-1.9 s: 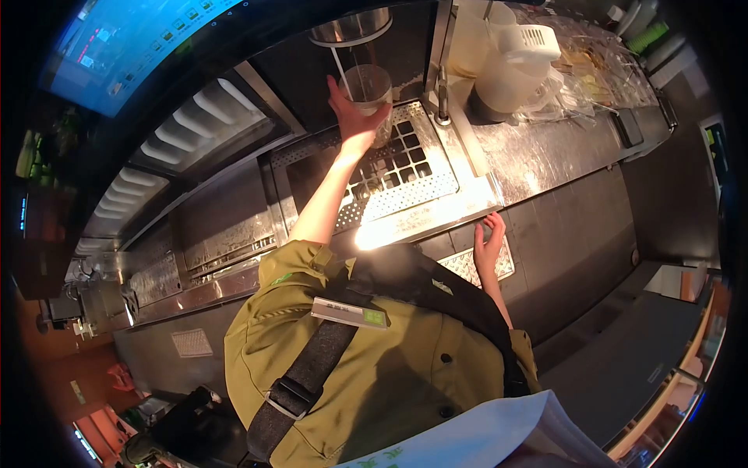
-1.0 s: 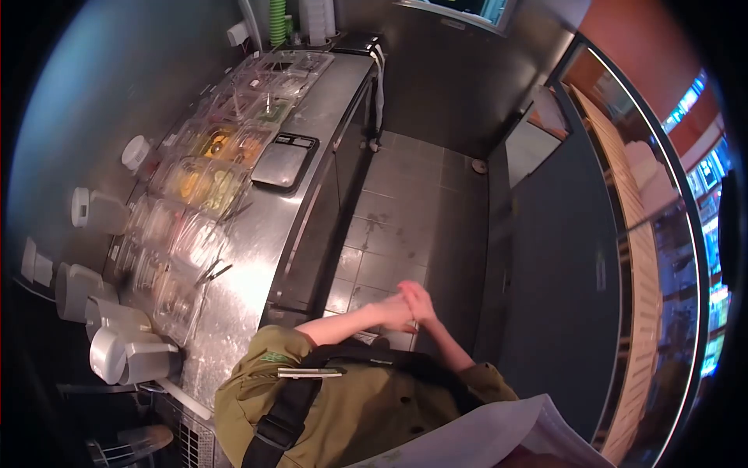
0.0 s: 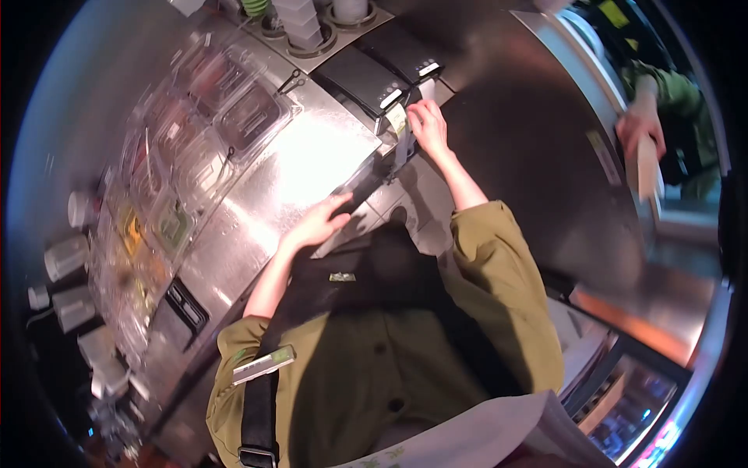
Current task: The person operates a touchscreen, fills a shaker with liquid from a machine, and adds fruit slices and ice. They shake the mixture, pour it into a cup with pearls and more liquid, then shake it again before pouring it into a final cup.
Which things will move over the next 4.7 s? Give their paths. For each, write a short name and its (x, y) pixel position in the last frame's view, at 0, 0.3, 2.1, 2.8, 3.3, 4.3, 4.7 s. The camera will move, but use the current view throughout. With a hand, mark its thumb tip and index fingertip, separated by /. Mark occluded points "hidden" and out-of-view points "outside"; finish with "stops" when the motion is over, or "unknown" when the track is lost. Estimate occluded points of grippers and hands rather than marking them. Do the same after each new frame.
translucent plastic cup: hidden hidden hidden outside (566, 98) (250, 452) (251, 467)
white and green order label: (397, 119) (399, 118) outside outside (543, 118) (248, 438) (251, 460)
beige takeout box: (646, 166) (646, 166) (646, 166) (646, 166) (647, 160) (185, 316) (188, 429)
left hand: (347, 219)/(350, 194) (284, 111)/(276, 94) unknown
right hand: (411, 114)/(412, 110) (405, 105)/(405, 100) outside outside (663, 178)/(668, 185) (174, 318)/(179, 296) (176, 425)/(174, 414)

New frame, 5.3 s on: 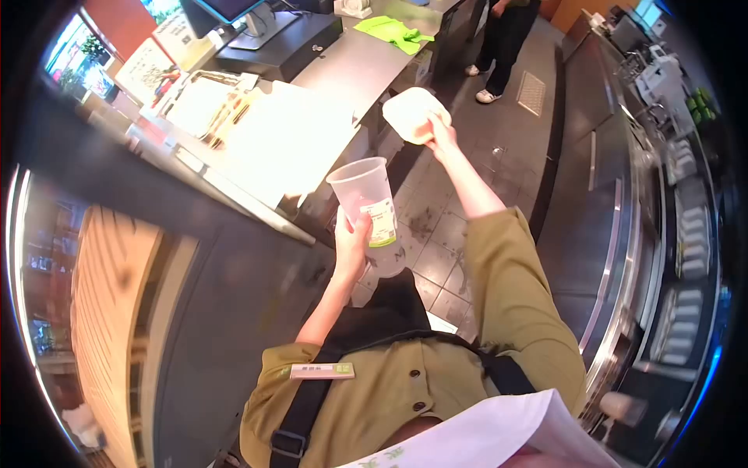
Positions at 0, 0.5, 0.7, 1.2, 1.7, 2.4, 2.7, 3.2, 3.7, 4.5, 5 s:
translucent plastic cup: (369, 211) (401, 102) (461, 105) (633, 309) (622, 425) outside outside outside outside outside (601, 466)
white and green order label: (379, 222) (403, 102) (463, 114) (620, 322) hidden hidden hidden hidden hidden hidden outside
beige takeout box: (416, 115) (372, 50) (372, 50) hidden hidden hidden hidden hidden hidden hidden hidden
left hand: (364, 213)/(359, 198) (387, 91)/(390, 97) (455, 96)/(457, 103) (630, 313)/(636, 303) (619, 425)/(621, 424) outside outside outside outside outside (614, 460)/(610, 456)
right hand: (427, 115)/(432, 116) (428, 60)/(415, 78) (515, 161)/(505, 174) (602, 413)/(601, 416) unknown

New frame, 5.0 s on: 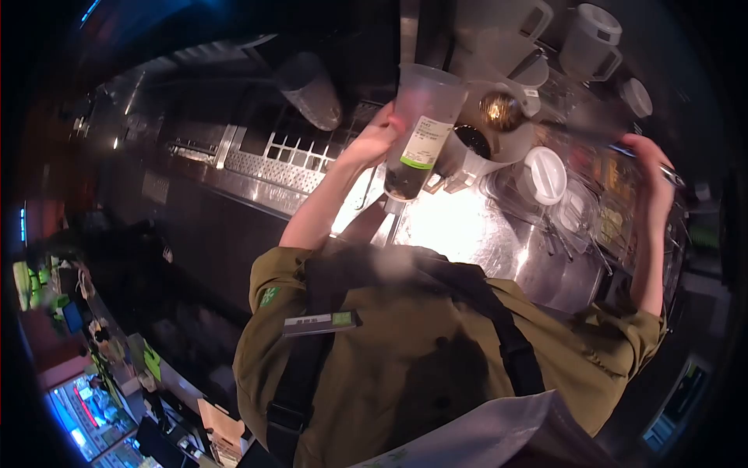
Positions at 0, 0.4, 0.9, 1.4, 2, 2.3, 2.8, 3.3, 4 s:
clear shaker body: (310, 91) (310, 91) (310, 91) (310, 91) (310, 91) (310, 91) (310, 91) (305, 99) (118, 131)
translucent plastic cup: (421, 131) (434, 143) (403, 121) (452, 111) (385, 132) (347, 162) (230, 231) (130, 261) (111, 156)
white and green order label: (425, 143) (439, 150) (401, 148) (400, 151) (398, 154) (364, 172) (265, 225) (156, 254) hidden
white pitcher lid: (545, 174) (545, 174) (545, 174) (545, 174) (545, 174) (553, 181) (485, 108) (458, 112) hidden
long-handled ladle: (573, 131) (511, 142) (536, 145) (511, 161) (524, 134) (512, 128) hidden hidden hidden
left hand: (394, 117)/(414, 97) (406, 115)/(436, 119) (402, 137)/(393, 87) (434, 160)/(432, 81) (377, 160)/(355, 106) (334, 184)/(317, 138) (243, 239)/(223, 210) (146, 264)/(137, 253) (119, 150)/(113, 156)
right hand: (636, 146)/(618, 138) (512, 136)/(502, 138) (603, 165)/(590, 156) (555, 264)/(555, 244) (550, 147)/(557, 133) (541, 205)/(557, 195) (465, 145)/(474, 118) (289, 86)/(309, 45) (118, 131)/(113, 111)

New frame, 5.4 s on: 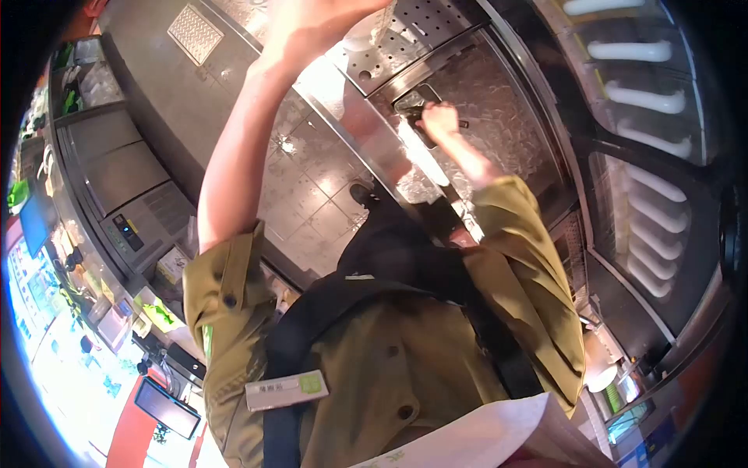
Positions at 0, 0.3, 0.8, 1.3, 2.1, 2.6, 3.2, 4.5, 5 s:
clear shaker body: (367, 29) (359, 29) (358, 27) (358, 23) (360, 32) (357, 22) outside outside outside
metal ice scoop: (418, 115) (474, 104) (472, 106) outside (461, 172) (518, 111) (525, 44) hidden hidden
left hand: outside outside outside outside outside (378, 1)/outside outside unknown
right hand: (425, 119)/(430, 115) (493, 112)/(497, 120) (486, 107)/(485, 114) outside (478, 176)/(482, 172) (563, 129)/(555, 132) (571, 56)/(590, 61) outside unknown

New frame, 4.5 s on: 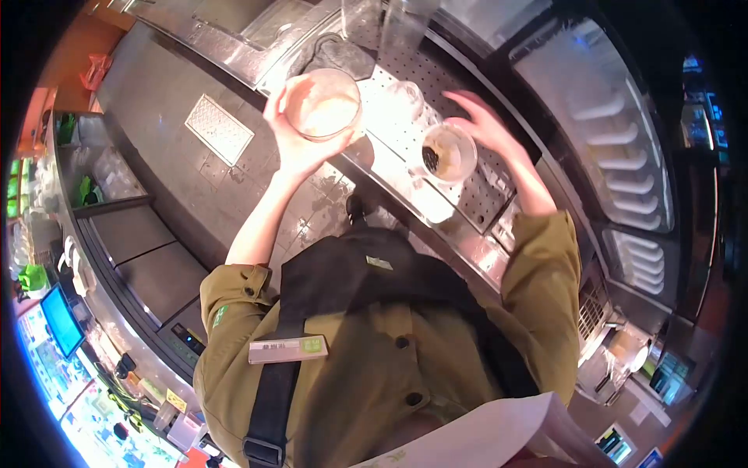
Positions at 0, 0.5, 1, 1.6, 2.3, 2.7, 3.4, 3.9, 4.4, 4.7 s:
clear shaker body: (324, 108) (341, 61) (329, 77) (338, 70) (167, 215) (348, 399) (202, 345) (106, 311) (96, 342) (69, 305)
clear domed shaker lid: (403, 103) (355, 24) (334, 40) (340, 38) (281, 328) (366, 429) (268, 406) (190, 383) (177, 398) (163, 380)
small clear shaker cap: hidden (382, 3) (348, 25) (346, 18) (363, 269) (379, 424) (299, 416) (225, 396) (215, 406) (205, 394)
left hand: (352, 133)/(281, 84) (370, 86)/(310, 20) (386, 143)/(389, 127) (277, 71)/(265, 66) (84, 127)/(197, 8) (152, 364)/(303, 319) (56, 216)/(124, 92) (37, 138)/(105, 42) (33, 161)/(70, 103) (33, 171)/(49, 131)
right hand: (451, 125)/(447, 95) (391, 13)/outside (352, 59)/outside (318, 12)/(336, 15) (302, 326)/(289, 347) (342, 399)/(351, 409) (262, 392)/(260, 425) (215, 385)/(195, 414) (194, 414)/(181, 434) (193, 395)/(183, 407)

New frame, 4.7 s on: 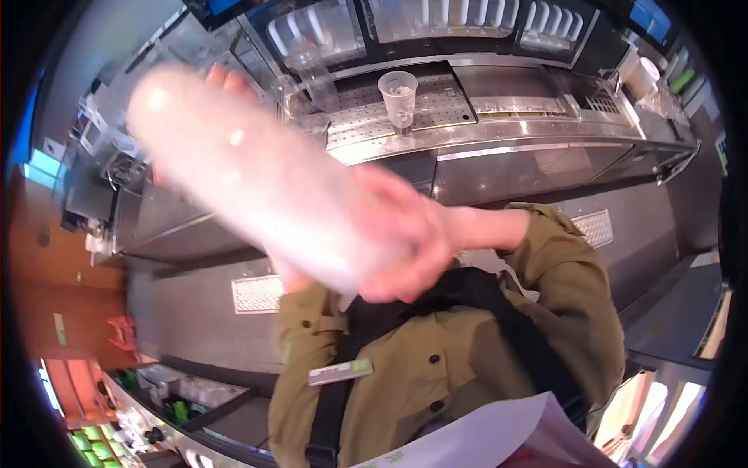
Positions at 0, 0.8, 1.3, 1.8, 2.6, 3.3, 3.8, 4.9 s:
clear shaker body: (216, 152) (258, 122) (250, 130) (260, 85) (305, 88) (290, 134) (274, 134) (319, 83)
translucent plastic cup: (399, 98) (399, 98) (399, 98) (399, 98) (399, 98) (399, 98) (399, 98) (409, 85)
clear domed shaker lid: (333, 234) (337, 169) (323, 166) (329, 124) (340, 75) (299, 109) (279, 109) (365, 72)
small clear shaker cap: (392, 248) (381, 191) (363, 184) (369, 144) (361, 68) (262, 74) (336, 120) hidden
left hand: (164, 133)/(204, 80) (201, 119)/(226, 82) (203, 128)/(229, 105) (210, 109)/(235, 82) (281, 103)/(303, 90) (299, 149)/(273, 114) (281, 148)/(254, 119) (349, 95)/(368, 53)
right hand: (386, 300)/(375, 270) (362, 250)/(344, 184) (364, 278)/(335, 256) (354, 152)/(324, 99) (331, 64)/(319, 51) (263, 80)/(261, 64) (334, 127)/(343, 111) (433, 55)/(422, 64)

